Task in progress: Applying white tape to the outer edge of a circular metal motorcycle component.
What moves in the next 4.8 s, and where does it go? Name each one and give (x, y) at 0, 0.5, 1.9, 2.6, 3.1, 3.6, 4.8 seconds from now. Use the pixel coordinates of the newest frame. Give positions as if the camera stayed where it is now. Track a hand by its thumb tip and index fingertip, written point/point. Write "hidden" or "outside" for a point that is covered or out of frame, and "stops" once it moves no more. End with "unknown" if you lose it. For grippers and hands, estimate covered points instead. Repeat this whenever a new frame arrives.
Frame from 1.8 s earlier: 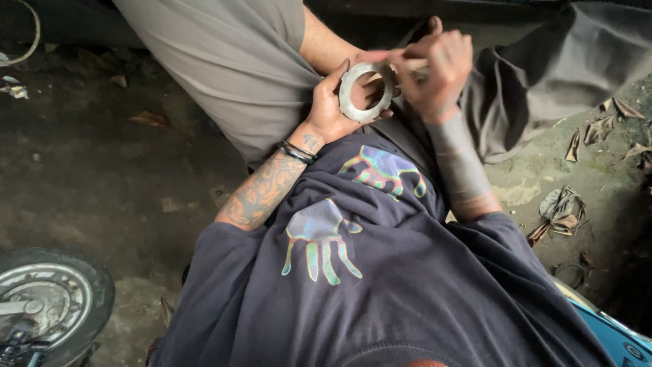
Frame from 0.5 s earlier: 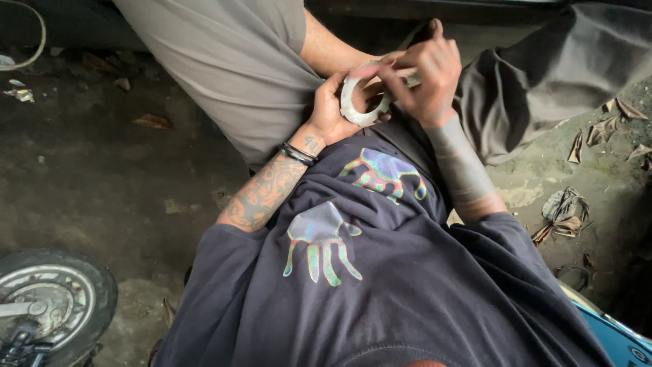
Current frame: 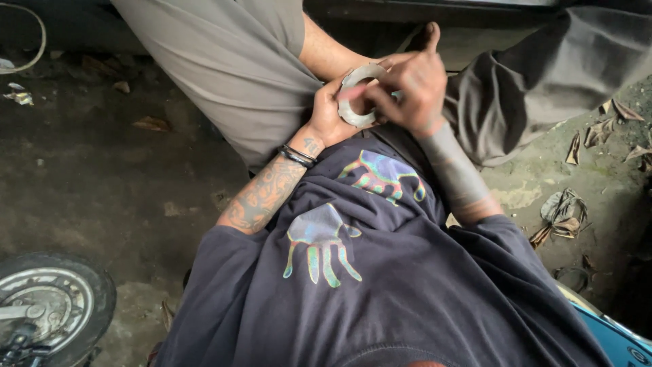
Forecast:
flat metal ring with tabs: (365, 95) (365, 96) (365, 92) (363, 92) (361, 88) (339, 74) (334, 73)
left hand: (349, 75)/(381, 73) (350, 74)/(384, 72) (350, 68)/(378, 72) (350, 69)/(381, 64) (334, 57)/(380, 53) (307, 67)/(340, 34) (303, 70)/(332, 35)
right hand: (363, 81)/(380, 80) (373, 75)/(390, 74) (365, 88)/(383, 84) (370, 82)/(388, 76) (364, 90)/(383, 88) (360, 97)/(379, 93) (360, 99)/(378, 95)

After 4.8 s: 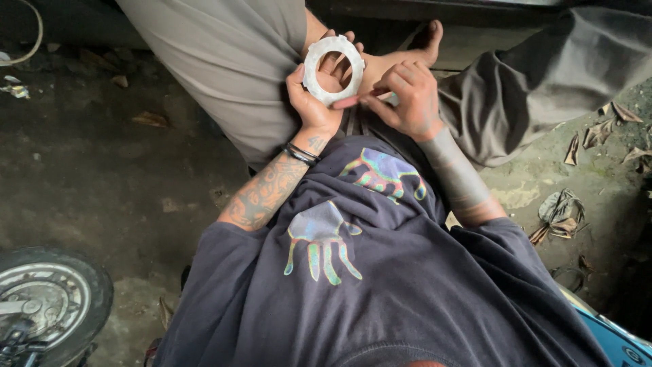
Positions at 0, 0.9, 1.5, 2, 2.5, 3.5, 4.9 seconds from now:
red-handled brush: (371, 94) (387, 79) (387, 75) (378, 84) (390, 65) (375, 88) (381, 79)
right hand: (360, 97)/(378, 93) (380, 80)/(396, 77) (379, 77)/(395, 70) (369, 87)/(384, 80) (386, 69)/(398, 65) (364, 90)/(385, 86) (378, 82)/(393, 77)

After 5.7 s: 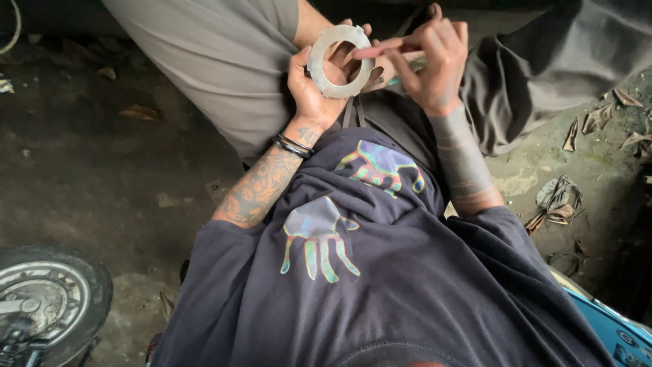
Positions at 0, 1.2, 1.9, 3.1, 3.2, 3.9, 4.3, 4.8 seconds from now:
flat metal ring with tabs: (340, 61) (354, 69) (358, 74) stops
red-handled brush: (392, 49) (396, 41) (384, 53) (375, 65) (369, 71) (377, 61) (375, 64) (371, 69)
left hand: (310, 50)/(350, 22) (328, 58)/(368, 32) (339, 53)/(379, 41) (343, 52)/(377, 38) stops
right hand: (385, 46)/(405, 49) (391, 39)/(411, 44) (377, 51)/(401, 52) (366, 62)/(385, 61) (362, 66)/(382, 63) (368, 61)/(388, 57) (365, 63)/(389, 57) (362, 67)/(383, 63)

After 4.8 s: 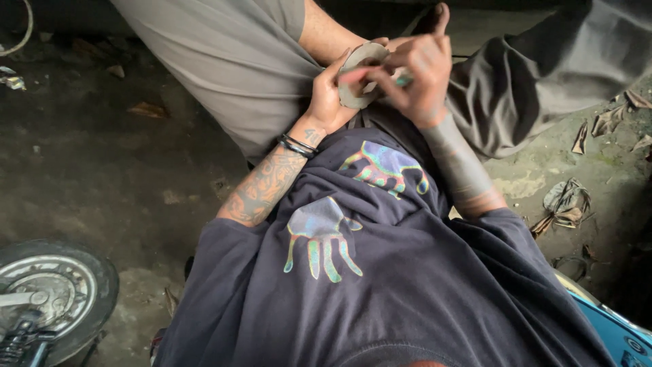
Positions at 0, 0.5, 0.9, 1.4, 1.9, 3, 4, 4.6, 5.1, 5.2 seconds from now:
red-handled brush: (375, 70) (381, 64) (374, 74) (377, 69) (376, 75) (385, 63) (388, 63) (386, 64) (374, 77) (386, 64)
right hand: (366, 68)/(388, 64) (374, 64)/(393, 59) (367, 72)/(386, 67) (369, 72)/(384, 63) (370, 74)/(388, 68) (378, 62)/(395, 61) (379, 63)/(396, 62) (378, 63)/(397, 62) (367, 75)/(384, 71) (377, 64)/(395, 60)

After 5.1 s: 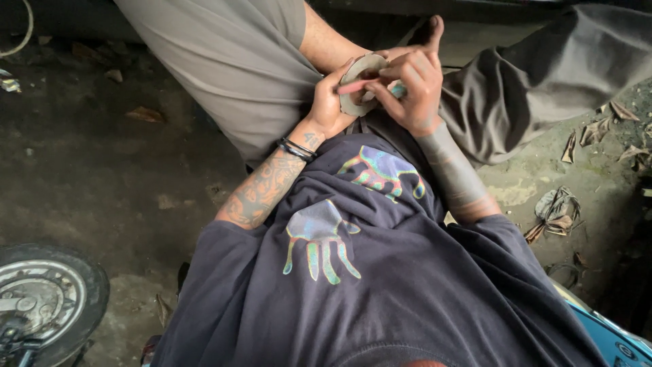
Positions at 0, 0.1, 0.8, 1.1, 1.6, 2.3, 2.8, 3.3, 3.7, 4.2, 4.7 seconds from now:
flat metal ring with tabs: (364, 85) (365, 85) (365, 85) (363, 84) (358, 82) (370, 86) (353, 80) stops
red-handled brush: (373, 83) (384, 71) (388, 67) (381, 69) (383, 55) (404, 67) (386, 62) (381, 61) (386, 59) (375, 69) (370, 84)
left hand: (351, 62)/(383, 55) (355, 65)/(383, 57) (353, 66)/(383, 57) (355, 64)/(384, 54) (332, 60)/(381, 45) (339, 64)/(388, 51) (323, 59)/(374, 43) (328, 58)/(374, 48) (323, 63)/(367, 41) (332, 64)/(368, 45) (335, 63)/(372, 47)
right hand: (366, 81)/(383, 77) (376, 71)/(394, 66) (381, 66)/(397, 63) (377, 67)/(392, 66) (391, 59)/(387, 56) (283, 266)/(280, 265) (382, 248)/(380, 248) (390, 70)/(387, 65) (400, 61)/(398, 62) (381, 71)/(388, 66) (378, 87)/(384, 79)

